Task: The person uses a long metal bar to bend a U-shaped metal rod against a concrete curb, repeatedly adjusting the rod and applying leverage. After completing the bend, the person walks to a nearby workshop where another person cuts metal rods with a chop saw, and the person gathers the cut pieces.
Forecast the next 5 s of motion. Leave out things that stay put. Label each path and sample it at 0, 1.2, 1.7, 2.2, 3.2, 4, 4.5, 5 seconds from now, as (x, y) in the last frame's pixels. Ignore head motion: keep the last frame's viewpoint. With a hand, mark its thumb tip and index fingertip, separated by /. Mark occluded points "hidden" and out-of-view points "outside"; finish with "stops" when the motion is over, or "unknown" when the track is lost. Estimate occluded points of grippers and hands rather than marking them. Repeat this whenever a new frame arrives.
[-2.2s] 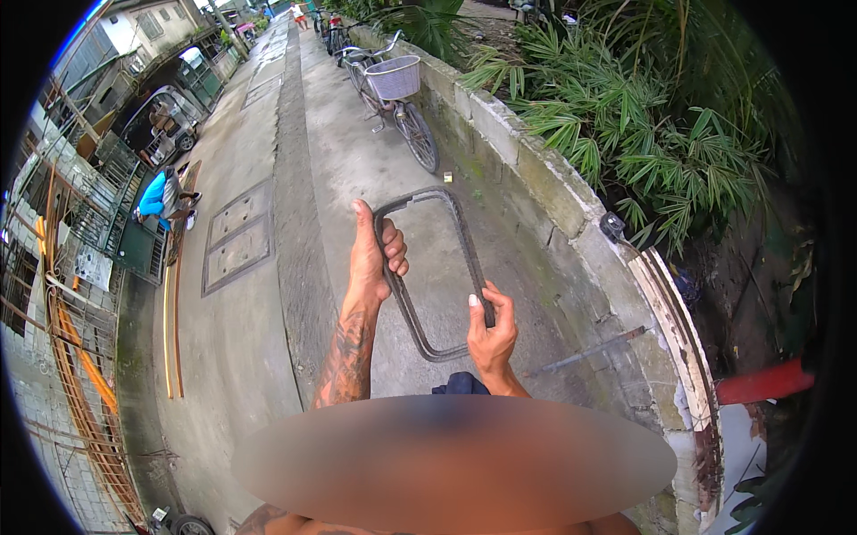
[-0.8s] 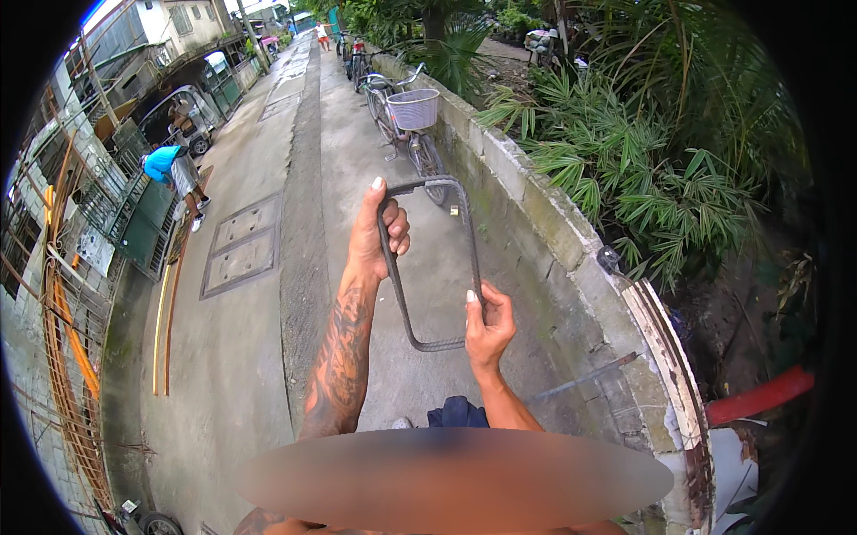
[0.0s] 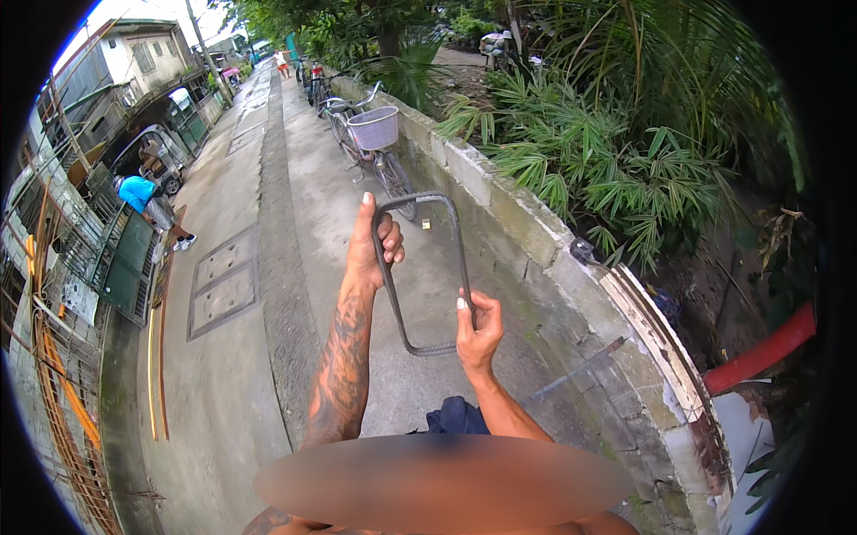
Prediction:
rectangular rebar stirrup: (422, 274) (471, 355) (630, 328) (644, 337) hidden hidden hidden hidden
rectangular rebar stirrup: (422, 273) (472, 353) (631, 326) (645, 335) hidden hidden hidden hidden
left hand: (360, 193)/(375, 236) (430, 301)/(436, 329) (601, 281)/(593, 291) (377, 371)/(376, 382) (328, 342)/(331, 349) (258, 325)/(266, 332) (239, 229)/(243, 233) (236, 187)/(237, 192)
right hand: (461, 306)/(470, 297) (491, 351)/(498, 352) (641, 348)/(636, 347) (647, 354)/(642, 359) (475, 337)/(478, 348) (296, 205)/(299, 209) (328, 193)/(332, 195) (293, 165)/(295, 167)

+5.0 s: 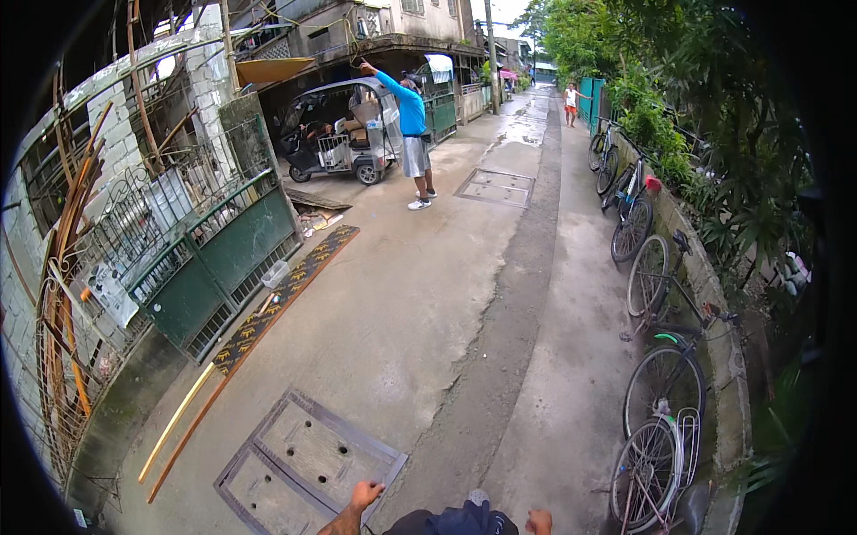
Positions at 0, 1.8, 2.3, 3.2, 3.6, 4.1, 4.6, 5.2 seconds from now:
left hand: (384, 485)/(380, 487) (398, 216)/(397, 221) (419, 204)/(419, 208) (450, 152)/(450, 157) (443, 166)/(443, 168) (434, 159)/(435, 161) (414, 142)/(414, 144) (399, 131)/(398, 133)
right hand: (525, 513)/(526, 516) (468, 204)/(469, 208) (505, 197)/(504, 195) (504, 183)/(503, 182) (493, 153)/(493, 154) (465, 143)/(467, 145) (457, 148)/(458, 148) (403, 129)/(404, 131)

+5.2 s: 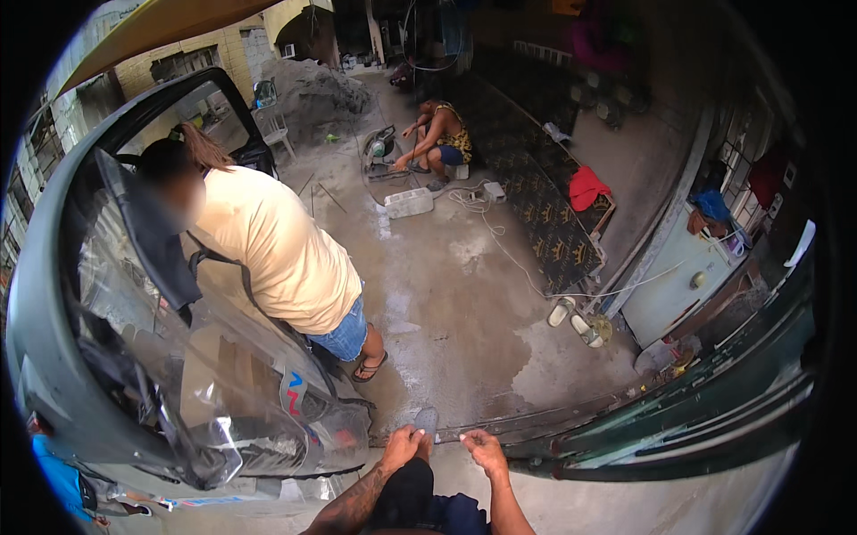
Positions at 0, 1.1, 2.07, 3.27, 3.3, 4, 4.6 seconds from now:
left hand: (422, 432)/(415, 434) (385, 230)/(383, 240) (345, 175)/(344, 179) (286, 164)/(286, 169) (285, 164)/(285, 169) (292, 166)/(295, 168) (313, 148)/(314, 150)
right hand: (462, 435)/(466, 436) (453, 210)/(458, 215) (404, 169)/(409, 173) (344, 137)/(349, 140) (346, 139)/(350, 142) (320, 126)/(321, 126) (294, 132)/(294, 132)

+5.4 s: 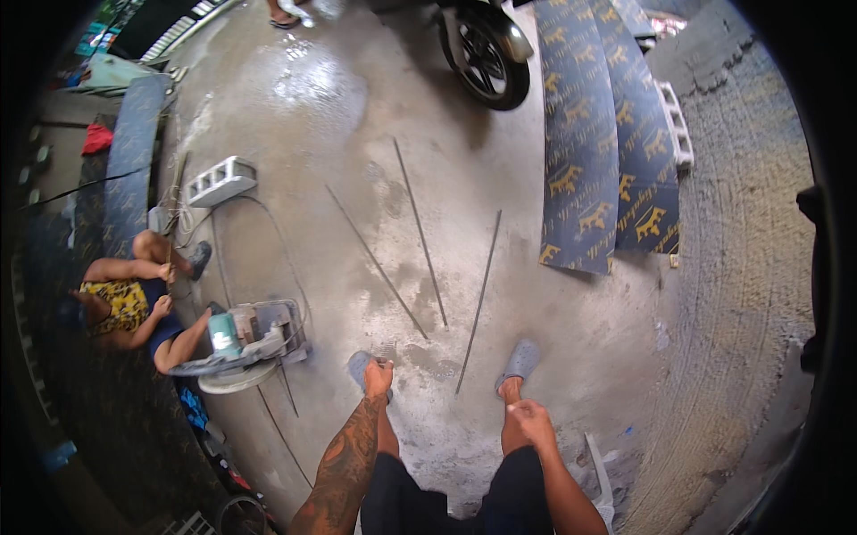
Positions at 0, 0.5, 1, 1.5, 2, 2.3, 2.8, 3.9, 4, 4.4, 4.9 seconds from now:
left hand: (389, 359)/(382, 361) (409, 326)/(407, 329) (417, 327)/(412, 327) (443, 348)/(433, 345) (410, 383)/(403, 374) (314, 403)/(308, 395) (301, 413)/(300, 409) (290, 407)/(295, 410) (288, 411)/(295, 414) (301, 419)/(302, 413) (318, 430)/(319, 426)
right hand: (511, 408)/(514, 407) (453, 387)/(455, 387) (463, 388)/(461, 392) (484, 383)/(480, 387) (513, 413)/(511, 407) (567, 439)/(570, 425) (589, 437)/(586, 438) (561, 467)/(552, 476) (554, 465)/(546, 470) (565, 443)/(559, 451) (568, 440)/(562, 445)

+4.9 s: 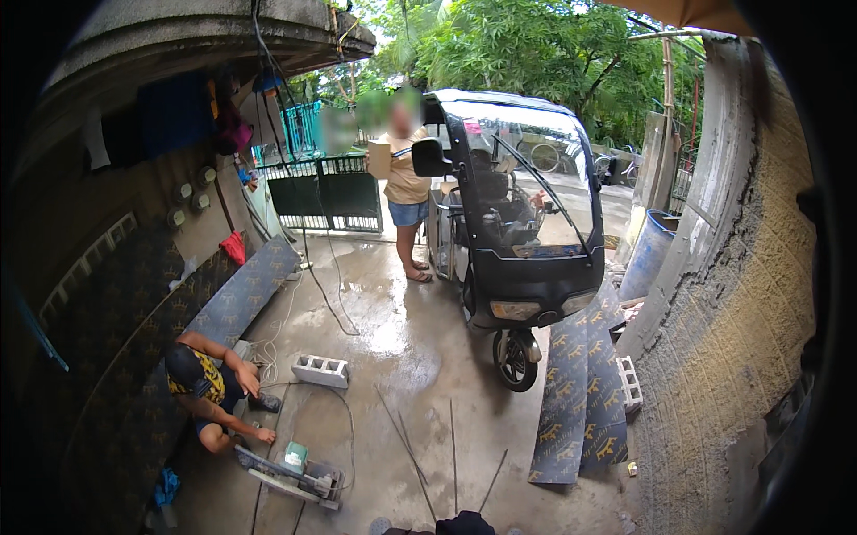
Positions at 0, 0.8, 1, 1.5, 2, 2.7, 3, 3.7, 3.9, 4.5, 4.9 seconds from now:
straight cut rebar rod: (400, 435) (400, 435) (400, 435) (400, 435) (400, 435) (400, 435) (417, 436) (430, 450) (429, 450) (428, 452) (437, 453)
left hand: outside outside outside outside (383, 524)/(379, 530) (421, 483)/(413, 488) (415, 467)/(407, 472) (432, 515)/(429, 518) (425, 510)/(420, 512) (425, 500)/(417, 503) (429, 495)/(422, 500)
right hand: outside outside outside outside outside outside (477, 519)/(477, 524) (463, 524)/(461, 528) (468, 523)/(465, 528) (475, 524)/(472, 528) (475, 524)/(472, 529)

